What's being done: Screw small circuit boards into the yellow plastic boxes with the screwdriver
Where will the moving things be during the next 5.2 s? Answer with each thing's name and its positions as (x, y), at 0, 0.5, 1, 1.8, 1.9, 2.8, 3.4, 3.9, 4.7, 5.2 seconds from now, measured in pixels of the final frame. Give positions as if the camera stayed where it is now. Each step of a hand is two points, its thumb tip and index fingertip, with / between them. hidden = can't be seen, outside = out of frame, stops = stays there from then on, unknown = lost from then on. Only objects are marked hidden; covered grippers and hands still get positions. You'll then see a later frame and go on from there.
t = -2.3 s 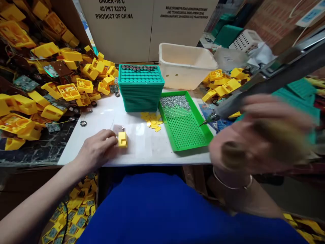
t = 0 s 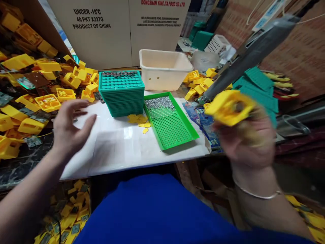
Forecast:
yellow plastic box: hidden hidden (88, 115) (87, 155) (83, 157) (103, 158) (169, 165) hidden hidden hidden
yellow plastic box: hidden hidden (92, 105) (92, 105) (92, 105) (92, 105) (92, 105) (103, 123) (102, 143) (106, 156)
small wired circuit board: hidden hidden hidden (96, 141) (96, 141) (117, 148) (158, 157) hidden hidden hidden
small wired circuit board: hidden hidden hidden hidden hidden (113, 129) (113, 129) (113, 129) (114, 133) (114, 139)
small round black buzzer: hidden hidden hidden hidden hidden hidden hidden (127, 137) (126, 139) (132, 145)
left hand: (97, 118)/(89, 105) (104, 90)/(97, 84) (86, 117)/(84, 107) (92, 160)/(89, 149) (89, 163)/(86, 150) (108, 164)/(102, 145) (144, 171)/(147, 144) (98, 130)/(105, 118) (103, 153)/(97, 149) (115, 164)/(106, 149)
right hand: (231, 123)/(234, 100) (258, 60)/(288, 33) (153, 153)/(143, 153) (102, 125)/(101, 127) (105, 127)/(100, 127) (128, 143)/(123, 137) (168, 165)/(162, 150) (220, 103)/(213, 116) (128, 141)/(128, 143) (132, 145)/(135, 145)

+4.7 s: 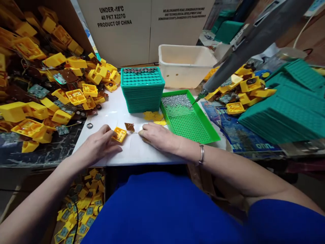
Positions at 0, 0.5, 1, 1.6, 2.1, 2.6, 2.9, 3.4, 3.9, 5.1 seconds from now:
yellow plastic box: (119, 135) (123, 148) (127, 152) (143, 142) (145, 140) (141, 142) (142, 147) (145, 138) (146, 138) (148, 142)
small wired circuit board: (130, 127) (130, 132) (130, 134) (146, 130) (147, 127) (146, 128) (153, 140) (151, 148) (149, 156) (147, 142)
small round black buzzer: (141, 134) (147, 140) (148, 139) (148, 145) hidden hidden hidden (148, 141) (150, 141) hidden
left hand: (120, 145)/(114, 140) (131, 156)/(123, 141) (129, 159)/(132, 144) (153, 151)/(146, 138) (154, 146)/(145, 134) (147, 147)/(143, 136) (150, 151)/(149, 139) (148, 140)/(148, 131) (151, 141)/(148, 131) (149, 141)/(152, 133)
right hand: (143, 136)/(142, 138) (147, 140)/(149, 140) (149, 140)/(149, 141) (149, 147)/(150, 145) (153, 144)/(149, 145) (158, 139)/(147, 134) (157, 142)/(147, 136) (159, 150)/(150, 143) (161, 161)/(151, 157) (152, 139)/(152, 136)

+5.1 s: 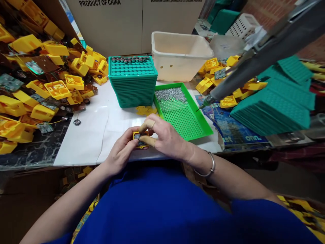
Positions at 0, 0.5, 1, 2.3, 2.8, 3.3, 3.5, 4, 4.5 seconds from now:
grey electric screwdriver: (267, 54) (255, 17) hidden (229, 49) (232, 45) (318, 5) stops
yellow plastic box: (140, 140) (148, 135) (152, 134) (153, 134) (152, 135) (137, 131) (142, 134) (138, 135) (136, 135)
small wired circuit board: (139, 139) (148, 135) (152, 134) (153, 134) (152, 135) hidden hidden hidden hidden
left hand: (140, 138)/(144, 130) (147, 135)/(151, 127) (152, 133)/(154, 127) (152, 134)/(155, 127) (153, 134)/(154, 127) (141, 129)/(141, 129) (144, 131)/(146, 128) (139, 138)/(139, 128) (145, 140)/(138, 126)
right hand: (143, 135)/(143, 132) (208, 59)/(219, 49) unknown

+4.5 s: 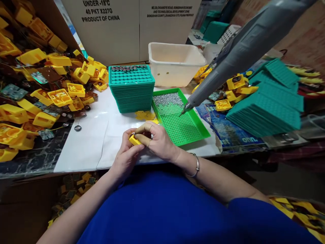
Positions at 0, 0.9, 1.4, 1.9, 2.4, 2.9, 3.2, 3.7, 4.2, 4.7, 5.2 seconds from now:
yellow plastic box: (136, 139) (135, 140) (134, 137) (135, 140) (130, 144) (129, 143) (131, 145) (133, 144) (137, 144) (133, 139) (137, 142)
small yellow battery cover: hidden hidden hidden hidden hidden (139, 127) (138, 137) (143, 138) (144, 140) (149, 135) (145, 138)
left hand: (145, 144)/(138, 130) (138, 136)/(138, 133) (138, 141)/(133, 130) (141, 144)/(137, 134) (133, 140)/(134, 137) (133, 139)/(133, 136) (133, 141)/(135, 137) (136, 140)/(136, 135) (139, 140)/(140, 136) (135, 135)/(136, 132) (140, 138)/(142, 135)
right hand: (136, 136)/(135, 135) (147, 64)/(144, 67) (134, 121)/(134, 123) (134, 140)/(140, 133) (152, 121)/(151, 125) (140, 126)/(136, 121) (142, 138)/(138, 137) (145, 140)/(143, 139) (145, 143)/(145, 142) (150, 139)/(146, 138) (150, 143)/(145, 143)

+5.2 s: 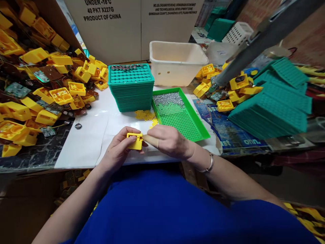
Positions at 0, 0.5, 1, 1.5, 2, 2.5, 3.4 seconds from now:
grey electric screwdriver: (256, 44) (256, 44) (256, 44) (256, 44) (224, 45) (210, 60) (222, 62)
yellow plastic box: (135, 141) (139, 139) (145, 143) (145, 140) (148, 138) (149, 137) (148, 135)
left hand: (138, 137)/(139, 134) (145, 142)/(144, 133) (147, 148)/(150, 140) (153, 137)/(148, 135) (155, 131)/(150, 133) (156, 132)/(152, 133) (151, 133)/(151, 129)
right hand: (147, 143)/(143, 142) (142, 141)/(145, 139) (143, 144)/(148, 140) (294, 95)/(260, 78) (195, 68)/(188, 78) (188, 73)/(180, 87) (183, 91)/(171, 96)

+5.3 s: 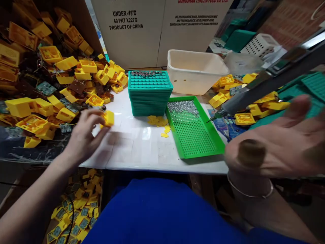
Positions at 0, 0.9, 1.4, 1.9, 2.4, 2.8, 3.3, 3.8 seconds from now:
yellow plastic box: (107, 119) (133, 153) (138, 151) (142, 148) (146, 144) (148, 142) (149, 147) (151, 139)
small wired circuit board: hidden (135, 134) (135, 134) (135, 134) (147, 133) (152, 130) (154, 137) (154, 155)
left hand: (111, 129)/(107, 127) (133, 161)/(132, 159) (138, 157)/(136, 144) (142, 156)/(141, 143) (152, 154)/(146, 140) (156, 148)/(149, 136) (157, 151)/(153, 140) (156, 136)/(153, 133)
right hand: (206, 128)/(203, 116) (148, 145)/(152, 141) (155, 138)/(152, 141) (155, 138)/(155, 141) (152, 148)/(150, 147) (155, 146)/(152, 147) (166, 142)/(156, 139) (160, 155)/(154, 149)

